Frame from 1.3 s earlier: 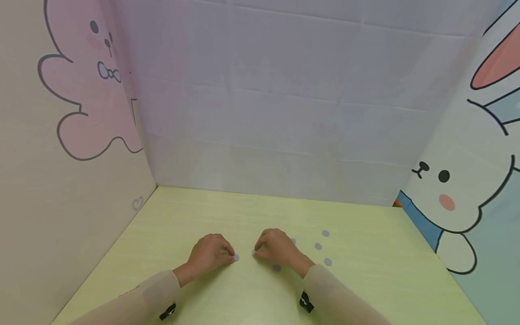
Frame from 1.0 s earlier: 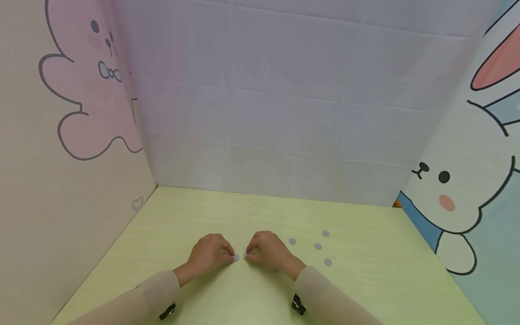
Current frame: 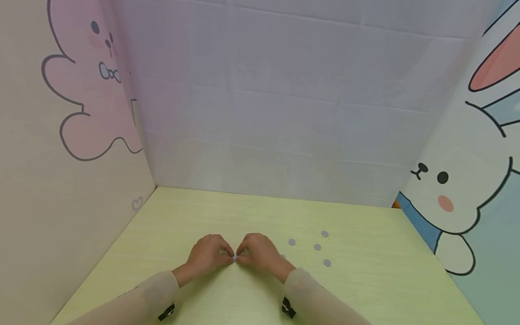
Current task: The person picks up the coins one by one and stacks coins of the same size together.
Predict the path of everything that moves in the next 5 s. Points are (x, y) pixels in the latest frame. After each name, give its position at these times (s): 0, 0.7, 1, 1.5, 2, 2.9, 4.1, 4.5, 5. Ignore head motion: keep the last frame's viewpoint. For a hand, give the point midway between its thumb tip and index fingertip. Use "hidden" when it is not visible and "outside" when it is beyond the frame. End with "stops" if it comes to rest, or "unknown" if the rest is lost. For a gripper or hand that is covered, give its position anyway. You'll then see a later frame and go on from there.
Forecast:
right hand: (236, 256) (235, 256) (237, 257) (236, 258) (236, 258) (258, 244) (282, 258) stops

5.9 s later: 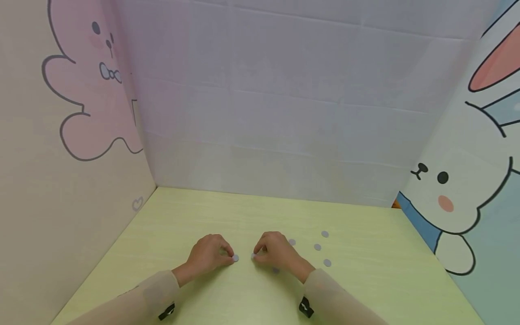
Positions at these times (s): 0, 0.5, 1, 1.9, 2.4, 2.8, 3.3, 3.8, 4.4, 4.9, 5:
small silver coin: (253, 256) (240, 256) (236, 257) stops
right hand: (254, 255) (242, 256) (236, 255) (237, 256) (235, 258) (236, 258) (235, 257) (240, 255) (271, 256) (281, 265) (280, 267)

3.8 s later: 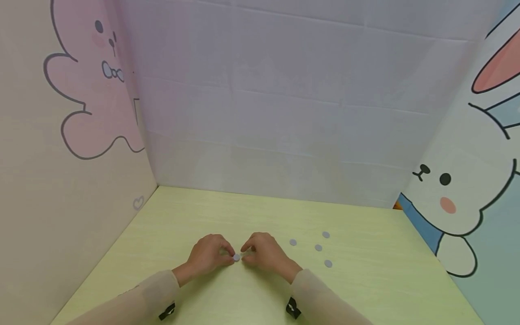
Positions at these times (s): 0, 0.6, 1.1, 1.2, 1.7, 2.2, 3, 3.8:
small silver coin: (277, 270) (277, 270) (277, 270) (277, 270) (277, 270) (276, 268) (268, 258) (263, 259)
right hand: (241, 254) (271, 257) (281, 265) (281, 267) (279, 271) (275, 268) (267, 258) (262, 259)

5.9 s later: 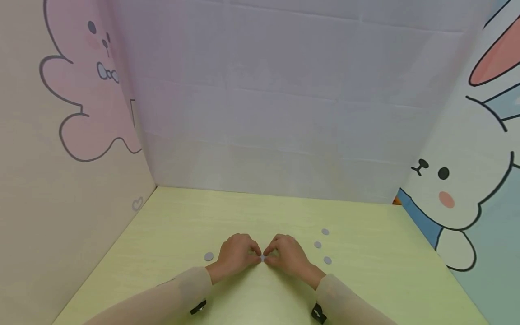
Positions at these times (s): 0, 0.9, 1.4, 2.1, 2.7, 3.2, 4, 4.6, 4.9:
small silver coin: hidden hidden (291, 241) (292, 238) (291, 238) (290, 238) (272, 251) (263, 255) (262, 256)
right hand: (263, 258) (276, 247) (299, 229) (292, 238) (289, 239) (289, 239) (272, 251) (263, 255) (262, 255)

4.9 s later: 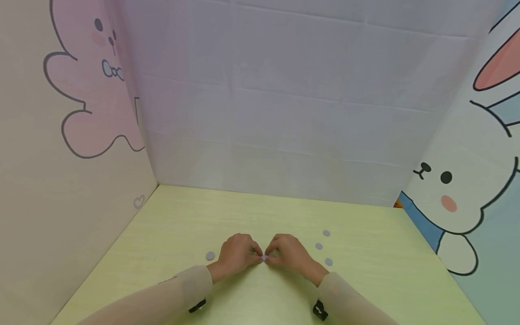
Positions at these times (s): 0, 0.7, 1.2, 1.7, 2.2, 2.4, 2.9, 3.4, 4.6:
small silver coin: (308, 274) (308, 274) (308, 274) (308, 274) (308, 274) (308, 274) (308, 274) (308, 274) (303, 264)
right hand: (264, 257) (266, 256) (265, 257) (264, 257) (265, 257) (265, 257) (280, 254) (304, 269) (301, 264)

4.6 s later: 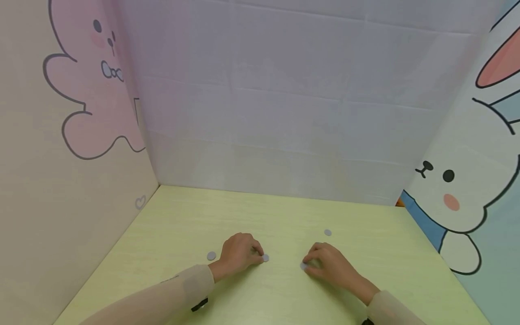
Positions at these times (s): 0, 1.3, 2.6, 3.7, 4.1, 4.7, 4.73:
small silver coin: (304, 265) (290, 260) stops
left hand: (262, 259) (262, 261) (263, 260) (287, 262) stops
right hand: (302, 266) (289, 260) (291, 261) (292, 261) (292, 261) (301, 251) (303, 249)

